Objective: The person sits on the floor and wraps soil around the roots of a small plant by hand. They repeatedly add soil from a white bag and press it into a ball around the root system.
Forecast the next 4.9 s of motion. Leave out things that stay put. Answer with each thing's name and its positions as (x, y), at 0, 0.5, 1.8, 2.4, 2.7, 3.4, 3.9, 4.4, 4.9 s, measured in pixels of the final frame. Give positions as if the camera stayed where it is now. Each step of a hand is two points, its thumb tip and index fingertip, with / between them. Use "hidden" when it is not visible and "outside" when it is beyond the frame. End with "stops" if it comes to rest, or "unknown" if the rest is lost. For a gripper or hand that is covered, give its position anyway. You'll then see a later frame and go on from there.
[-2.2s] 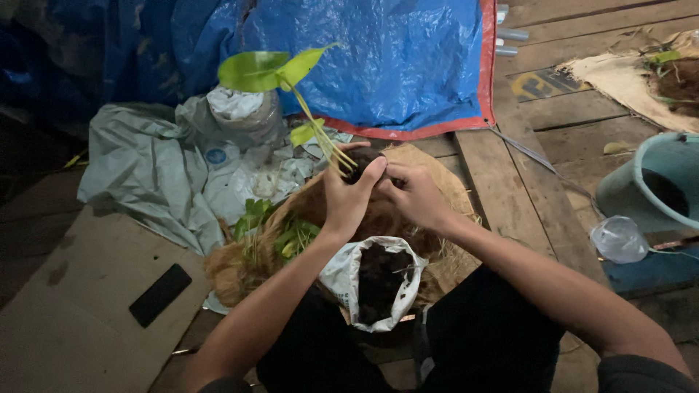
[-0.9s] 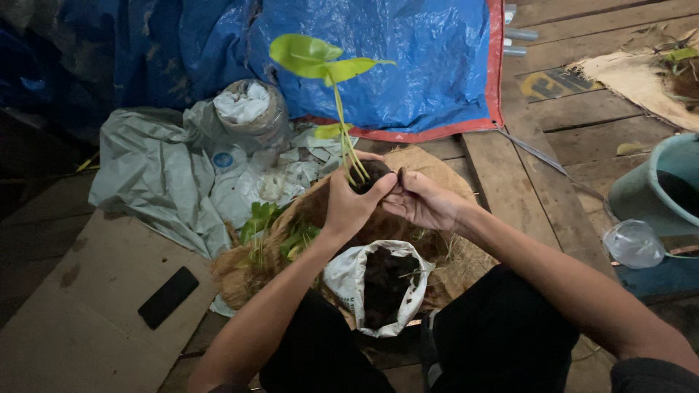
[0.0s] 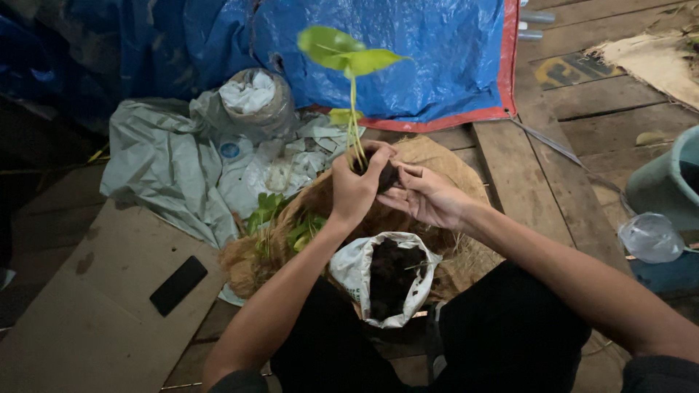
small green plant with soil root ball: (363, 164) (361, 163) (367, 158) (371, 165) (376, 163) (374, 167) (381, 165) (376, 172) (368, 178)
left hand: (384, 150)/(390, 152) (381, 152)/(384, 159) (376, 155)/(383, 143) (396, 169)/(391, 151) (404, 182)/(394, 156) (399, 173)/(392, 160) (389, 171)/(398, 152) (402, 175)/(403, 170) (394, 178)/(392, 180)
right hand: (401, 172)/(389, 169) (395, 173)/(382, 164) (397, 181)/(380, 172) (401, 170)/(390, 181) (413, 163)/(390, 179) (400, 166)/(393, 182) (411, 161)/(389, 176) (403, 179)/(388, 193) (414, 200)/(409, 206)

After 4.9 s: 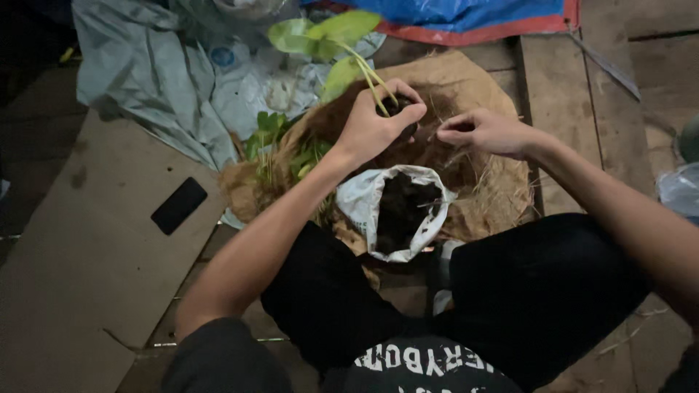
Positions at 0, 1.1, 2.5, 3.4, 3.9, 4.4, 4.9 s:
small green plant with soil root ball: (390, 105) (394, 106) (383, 117) (379, 117) (371, 106) (364, 99) (351, 93)
dark clump of soil: hidden hidden (436, 128) (419, 145) (431, 169) (432, 152) (438, 135)
left hand: (422, 107)/(418, 110) (424, 111)/(421, 109) (421, 128)/(410, 119) (416, 118)/(407, 122) (405, 101)/(401, 106) (396, 89)/(395, 94) (382, 76)/(385, 83)
right hand: (440, 134)/(433, 141) (416, 203)/(417, 187) (447, 115)/(424, 125) (440, 145)/(429, 137) (425, 182)/(423, 172) (432, 166)/(417, 150) (433, 147)/(422, 138)

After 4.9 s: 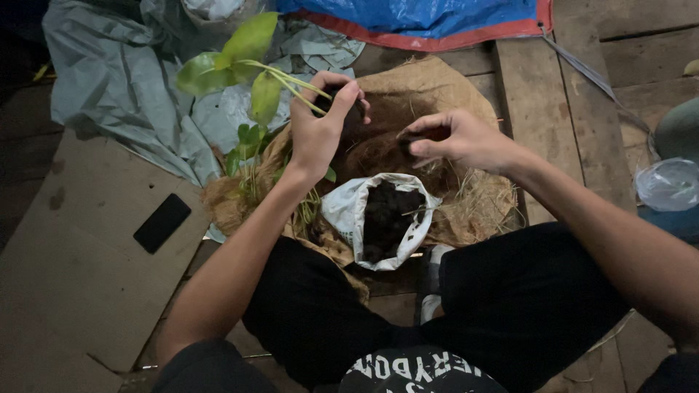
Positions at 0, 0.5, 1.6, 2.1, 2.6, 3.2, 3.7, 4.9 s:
small green plant with soil root ball: (323, 102) (349, 116) (347, 114) (339, 108) (359, 119) (346, 110) (360, 116) (363, 118)
dark clump of soil: (417, 140) (420, 123) (425, 112) (421, 108) (417, 113) (422, 87) (415, 106) (407, 113)
left hand: (353, 84)/(357, 90) (382, 109)/(383, 108) (379, 108)/(377, 108) (367, 100)/(369, 89) (396, 116)/(396, 99) (377, 103)/(377, 110) (395, 116)/(393, 99) (397, 122)/(388, 108)
right hand: (411, 153)/(402, 143) (412, 137)/(406, 118) (426, 118)/(416, 103) (429, 110)/(415, 100) (419, 132)/(417, 106) (432, 98)/(418, 88) (417, 121)/(409, 106) (424, 124)/(409, 118)

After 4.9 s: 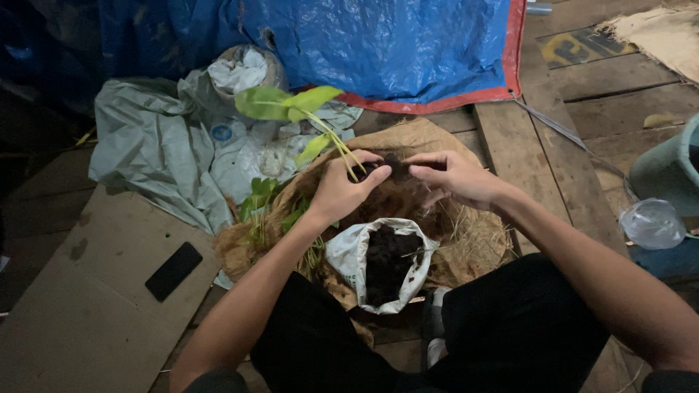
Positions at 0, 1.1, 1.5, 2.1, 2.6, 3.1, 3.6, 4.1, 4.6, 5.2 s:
small green plant with soil root ball: (358, 169) (355, 169) (344, 163) (347, 164) (347, 166) (356, 170) (344, 162) (336, 161) (339, 164) (343, 165)
dark clump of soil: (395, 165) (395, 164) (382, 152) (388, 158) (387, 160) (398, 165) (405, 171) (397, 175) (401, 175) (408, 164)
left hand: (387, 171)/(379, 161) (384, 167)/(382, 160) (374, 157)/(375, 155) (379, 162)/(374, 153) (380, 166)/(374, 157) (388, 173)/(379, 163) (373, 160)/(374, 151) (333, 138)/(359, 141) (340, 138)/(369, 141) (350, 141)/(370, 146)
right hand: (409, 173)/(398, 169) (412, 173)/(408, 177) (419, 168)/(411, 166) (411, 169)/(403, 159) (412, 165)/(409, 165) (410, 166)/(396, 157) (414, 163)/(400, 162) (402, 174)/(395, 167) (404, 171)/(396, 169) (415, 156)/(403, 156)

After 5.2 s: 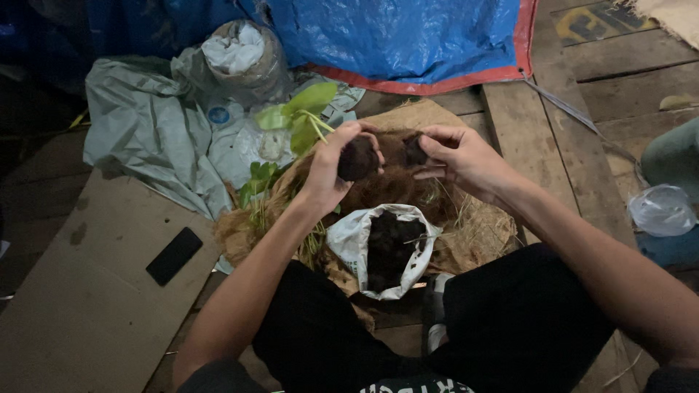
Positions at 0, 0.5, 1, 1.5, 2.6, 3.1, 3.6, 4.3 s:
small green plant with soil root ball: (345, 151) (347, 154) (348, 155) (349, 150) (367, 155) (366, 148) (362, 141) (363, 143)
dark clump of soil: (414, 150) (413, 156) (415, 159) (421, 139) (395, 153) hidden hidden hidden
left hand: (353, 125)/(374, 131) (360, 130)/(374, 133) (361, 132)/(373, 137) (358, 127)/(373, 133) (376, 132)/(387, 131) (389, 138)/(391, 136) (382, 129)/(383, 122) (383, 124)/(390, 125)
right hand: (422, 141)/(408, 141) (416, 157)/(402, 138) (415, 161)/(404, 149) (427, 136)/(418, 119) (405, 172)/(392, 135) (400, 167)/(398, 130) (396, 158)/(392, 127) (395, 161)/(393, 130)

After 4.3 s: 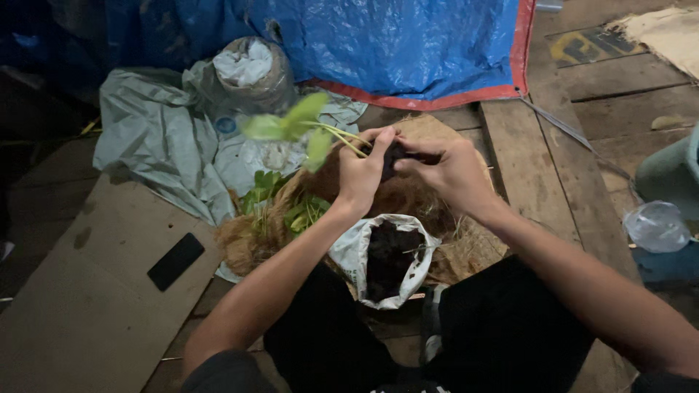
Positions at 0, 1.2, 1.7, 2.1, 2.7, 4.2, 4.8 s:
small green plant with soil root ball: (369, 150) (366, 151) (364, 147) (363, 147) (353, 147) (377, 158) (367, 157)
left hand: (389, 131)/(396, 133) (374, 128)/(388, 125) (363, 121)/(378, 121) (363, 124)/(376, 121) (355, 124)/(369, 125) (397, 149)/(409, 143) (378, 131)/(392, 136)
right hand: (400, 167)/(398, 137) (399, 171)/(385, 144) (399, 186)/(392, 163) (392, 184)/(392, 173) (429, 158)/(420, 143) (404, 189)/(407, 153) (398, 180)/(403, 141)

